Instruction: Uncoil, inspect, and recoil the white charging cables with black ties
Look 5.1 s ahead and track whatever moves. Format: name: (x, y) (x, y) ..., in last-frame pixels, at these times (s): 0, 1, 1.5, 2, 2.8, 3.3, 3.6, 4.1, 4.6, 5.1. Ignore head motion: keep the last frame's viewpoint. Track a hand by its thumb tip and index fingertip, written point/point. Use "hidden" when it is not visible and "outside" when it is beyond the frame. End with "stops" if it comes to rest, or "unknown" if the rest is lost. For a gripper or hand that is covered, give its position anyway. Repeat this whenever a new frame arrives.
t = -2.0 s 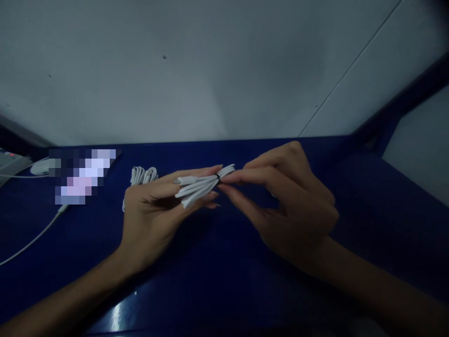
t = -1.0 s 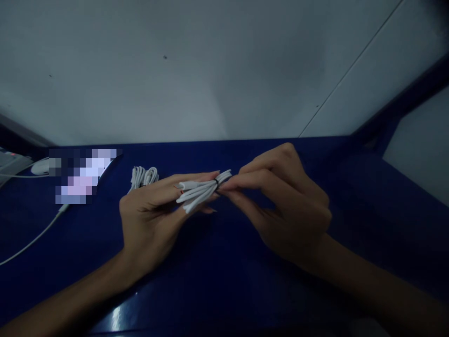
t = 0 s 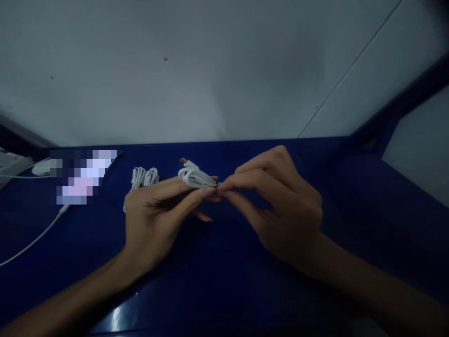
coiled white charging cable: (199, 179) (207, 182) (206, 177) (204, 176) (206, 181) (207, 185) (208, 186) (206, 185) (207, 183) (204, 175)
left hand: (212, 188)/(219, 190) (215, 186)/(222, 201) (213, 185)/(219, 192) (214, 183)/(216, 187) (215, 181)/(220, 185) (220, 190)/(214, 197) (220, 188)/(215, 198) (218, 185)/(214, 193) (209, 177)/(219, 177) (216, 186)/(215, 182)
right hand: (224, 181)/(223, 195) (225, 185)/(224, 195) (217, 188)/(219, 188) (222, 183)/(218, 185) (219, 189)/(217, 194) (220, 188)/(220, 196) (223, 184)/(223, 196) (225, 183)/(222, 196) (227, 180)/(220, 186) (218, 188)/(220, 192)

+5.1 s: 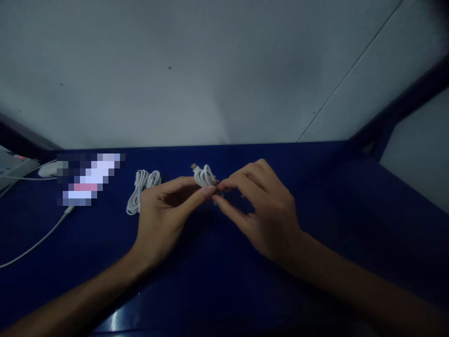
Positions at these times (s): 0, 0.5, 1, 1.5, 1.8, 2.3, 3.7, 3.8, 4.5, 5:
coiled white charging cable: (206, 179) (206, 183) (207, 183) (205, 184) (205, 184) (207, 189) (159, 166) (176, 178) (188, 195) (194, 202)
left hand: (217, 189)/(216, 185) (217, 192)/(211, 190) (220, 194)/(209, 198) (220, 194)/(205, 196) (217, 190)/(202, 196) (216, 188)/(204, 196) (181, 165)/(184, 167) (207, 184)/(205, 185) (211, 192)/(211, 199) (207, 196)/(216, 196)
right hand: (219, 191)/(221, 194) (218, 194)/(222, 194) (219, 195)/(221, 201) (217, 196)/(222, 204) (218, 195)/(216, 204) (218, 196)/(213, 199) (220, 190)/(222, 195) (219, 188)/(221, 192) (215, 187)/(217, 202) (214, 183)/(214, 196)

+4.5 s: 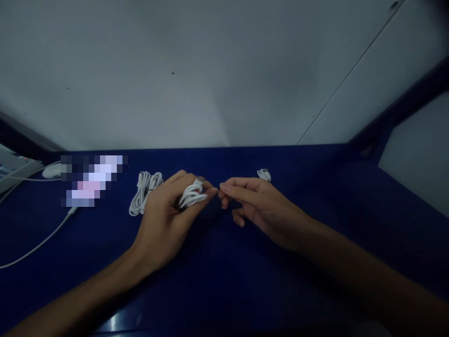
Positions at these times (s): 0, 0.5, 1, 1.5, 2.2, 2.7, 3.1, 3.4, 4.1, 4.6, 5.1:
coiled white charging cable: (192, 195) (198, 202) (198, 202) (194, 198) (187, 190) (198, 203) (202, 208) (201, 208) (187, 194) (186, 183) (203, 197)
left hand: (214, 193)/(215, 200) (210, 197)/(219, 197) (211, 198)/(214, 202) (212, 193)/(209, 204) (212, 189)/(208, 201) (209, 197)/(213, 200) (205, 197)/(214, 194) (205, 197)/(215, 194) (212, 189)/(207, 198) (207, 179)/(209, 176) (209, 191)/(214, 186)
right hand: (218, 188)/(220, 202) (218, 184)/(217, 196) (213, 184)/(214, 198) (214, 189)/(215, 199) (214, 187)/(215, 196) (217, 189)/(218, 200) (215, 189)/(219, 202) (214, 188)/(218, 202) (220, 183)/(219, 191) (220, 198)/(219, 202) (229, 196)/(228, 202)

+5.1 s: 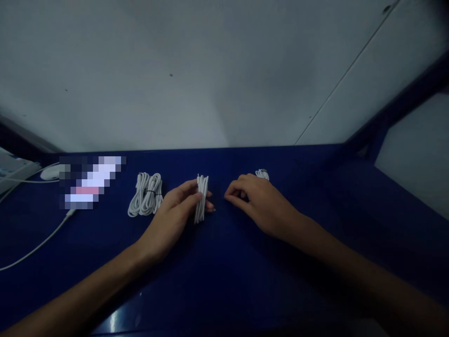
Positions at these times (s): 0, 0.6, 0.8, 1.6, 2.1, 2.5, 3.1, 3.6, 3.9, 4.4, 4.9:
black twist tie: (224, 196) (220, 199) (219, 196) hidden hidden hidden (212, 193) stops
black twist tie: hidden hidden hidden hidden hidden (301, 144) (222, 185) (218, 190) (218, 190) (217, 189) hidden
left hand: (208, 191)/(212, 186) (207, 200)/(213, 179) (215, 202)/(226, 191) (225, 207)/(224, 209) (222, 207)/(221, 210) (220, 204)/(219, 208) (213, 191)/(212, 192) (217, 194)/(217, 189) (217, 193)/(218, 186) (215, 190)/(218, 185) (211, 194)/(218, 188)

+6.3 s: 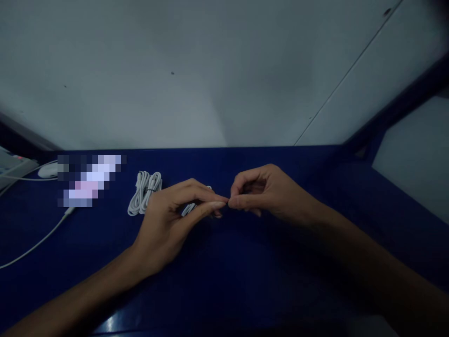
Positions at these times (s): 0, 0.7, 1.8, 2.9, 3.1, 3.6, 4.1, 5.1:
black twist tie: (228, 201) (223, 190) (224, 189) (228, 203) (229, 206) (227, 213) (220, 205) (220, 195)
left hand: (221, 204)/(230, 206) (220, 192)/(225, 191) (217, 194)/(228, 186) (226, 206)/(230, 207) (229, 208)/(230, 211) (230, 211)/(229, 217) (223, 203)/(220, 210) (207, 205)/(219, 193)
right hand: (225, 206)/(232, 208) (225, 196)/(224, 202) (225, 190)/(229, 203) (227, 209)/(230, 215) (229, 210)/(233, 217) (227, 214)/(233, 215) (223, 205)/(225, 213) (222, 195)/(224, 202)

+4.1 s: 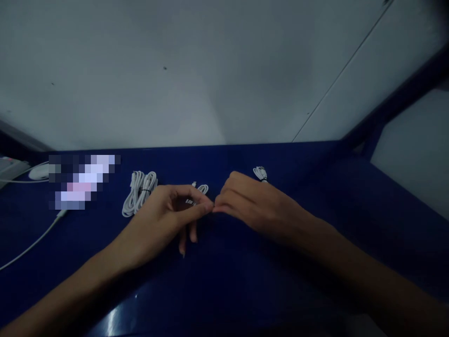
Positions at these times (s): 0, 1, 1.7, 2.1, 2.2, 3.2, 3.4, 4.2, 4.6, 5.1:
black twist tie: (213, 207) (213, 197) (209, 194) (215, 192) (216, 192) (212, 194) (211, 193) stops
left hand: (216, 205)/(214, 212) (199, 207)/(212, 195) (199, 198)/(208, 196) (197, 197)/(208, 189) (198, 200)/(207, 187) (202, 196)/(209, 196) stops
right hand: (216, 208)/(218, 215) (215, 197)/(217, 204) (211, 198)/(212, 200) (219, 179)/(212, 210) (216, 186)/(215, 212) (209, 200)/(211, 204) (214, 196)/(212, 203) (217, 190)/(212, 200) (214, 189)/(215, 204) (214, 190)/(214, 206)

